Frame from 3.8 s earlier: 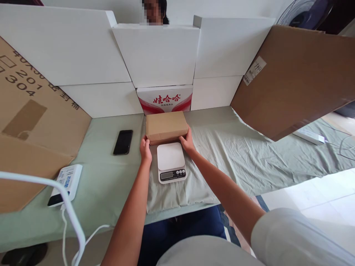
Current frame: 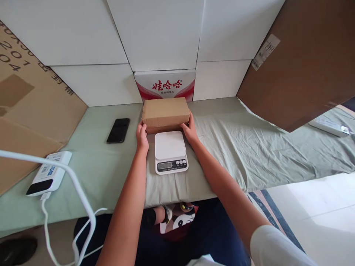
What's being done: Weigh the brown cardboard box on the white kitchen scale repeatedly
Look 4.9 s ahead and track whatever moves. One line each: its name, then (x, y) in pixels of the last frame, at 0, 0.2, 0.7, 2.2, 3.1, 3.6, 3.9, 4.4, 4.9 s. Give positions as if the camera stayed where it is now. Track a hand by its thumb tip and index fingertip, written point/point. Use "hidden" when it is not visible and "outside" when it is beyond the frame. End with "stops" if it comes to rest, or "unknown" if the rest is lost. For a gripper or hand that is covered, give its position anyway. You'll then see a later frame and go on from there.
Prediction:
small brown cardboard box: (165, 115) (166, 115) (166, 112) (167, 133) (166, 108) (167, 115) (167, 115) (166, 109) (168, 131)
left hand: (145, 123)/(146, 121) (145, 123)/(147, 121) (145, 126)/(145, 122) (139, 155)/(141, 142) (142, 122)/(145, 116) (139, 124)/(139, 119) (142, 125)/(144, 119) (141, 126)/(142, 118) (134, 162)/(136, 144)
right hand: (181, 125)/(185, 109) (181, 123)/(186, 109) (181, 124)/(190, 108) (188, 148)/(197, 127) (186, 118)/(192, 101) (186, 121)/(194, 109) (185, 122)/(191, 110) (182, 125)/(192, 108) (192, 152)/(200, 129)

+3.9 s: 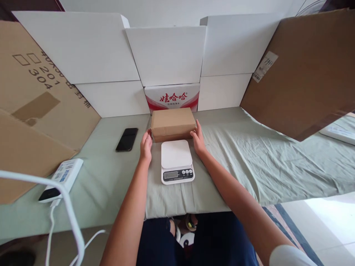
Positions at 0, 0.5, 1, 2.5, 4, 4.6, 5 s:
small brown cardboard box: (173, 124) (173, 119) (175, 140) (174, 141) (174, 124) (175, 120) (176, 141)
left hand: (150, 134)/(151, 129) (149, 135)/(149, 127) (142, 170)/(144, 152) (145, 168)/(144, 152) (150, 134)/(154, 130) (153, 142)/(152, 130) (149, 170)/(147, 155)
right hand: (191, 131)/(196, 120) (187, 134)/(197, 118) (199, 160)/(206, 137) (202, 157)/(204, 137) (191, 130)/(196, 118) (194, 137)/(202, 119) (197, 160)/(206, 138)

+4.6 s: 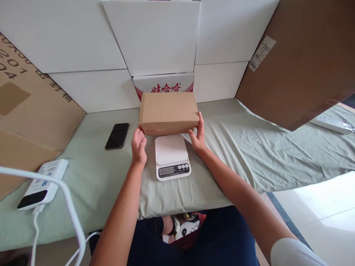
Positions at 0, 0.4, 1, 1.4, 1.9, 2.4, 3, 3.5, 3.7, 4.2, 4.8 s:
small brown cardboard box: (169, 113) (171, 135) (169, 137) (169, 137) (168, 137) (167, 116) (167, 118) (166, 109) (168, 124) (167, 137) (166, 109)
left hand: (145, 137)/(144, 124) (142, 167)/(140, 151) (141, 166)/(139, 152) (142, 166)/(140, 151) (138, 165)/(137, 149) (145, 129)/(145, 124) (142, 128)/(144, 124) (143, 133)/(144, 123) (140, 153)/(139, 139) (141, 165)/(137, 150) (140, 132)/(141, 126)
right hand: (189, 131)/(198, 111) (193, 154)/(202, 131) (192, 154)/(201, 132) (193, 152)/(201, 132) (196, 150)/(202, 129) (186, 122)/(189, 110) (187, 123)/(191, 111) (187, 129)/(196, 109) (193, 145)/(200, 122) (194, 153)/(199, 130) (192, 125)/(193, 107)

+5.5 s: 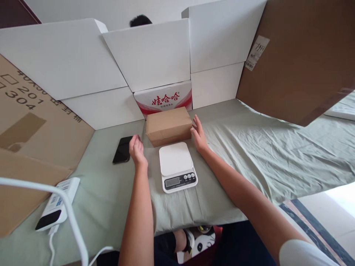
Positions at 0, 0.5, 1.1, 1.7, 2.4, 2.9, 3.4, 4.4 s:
small brown cardboard box: (169, 126) (167, 122) (170, 147) (170, 145) (168, 127) (167, 126) (172, 146) (170, 135)
left hand: (136, 139)/(135, 134) (145, 143)/(145, 136) (139, 182)/(141, 166) (140, 175)/(139, 159) (146, 140)/(147, 135) (143, 139)/(146, 135) (142, 186)/(143, 168) (138, 166)/(135, 151)
right hand: (190, 128)/(194, 116) (187, 133)/(192, 116) (198, 162)/(201, 140) (199, 158)/(202, 136) (185, 132)/(190, 117) (187, 133)/(189, 117) (200, 164)/(205, 141) (205, 149)/(205, 126)

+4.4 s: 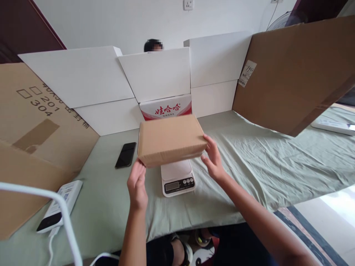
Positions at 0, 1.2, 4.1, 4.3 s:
small brown cardboard box: (171, 140) (169, 133) (171, 132) (176, 149)
left hand: (141, 168)/(139, 154) (151, 146)/(153, 141) (154, 155)/(153, 149) (154, 176)/(154, 165)
right hand: (202, 153)/(202, 134) (185, 138)/(189, 124) (191, 143)/(194, 127) (199, 161)/(202, 142)

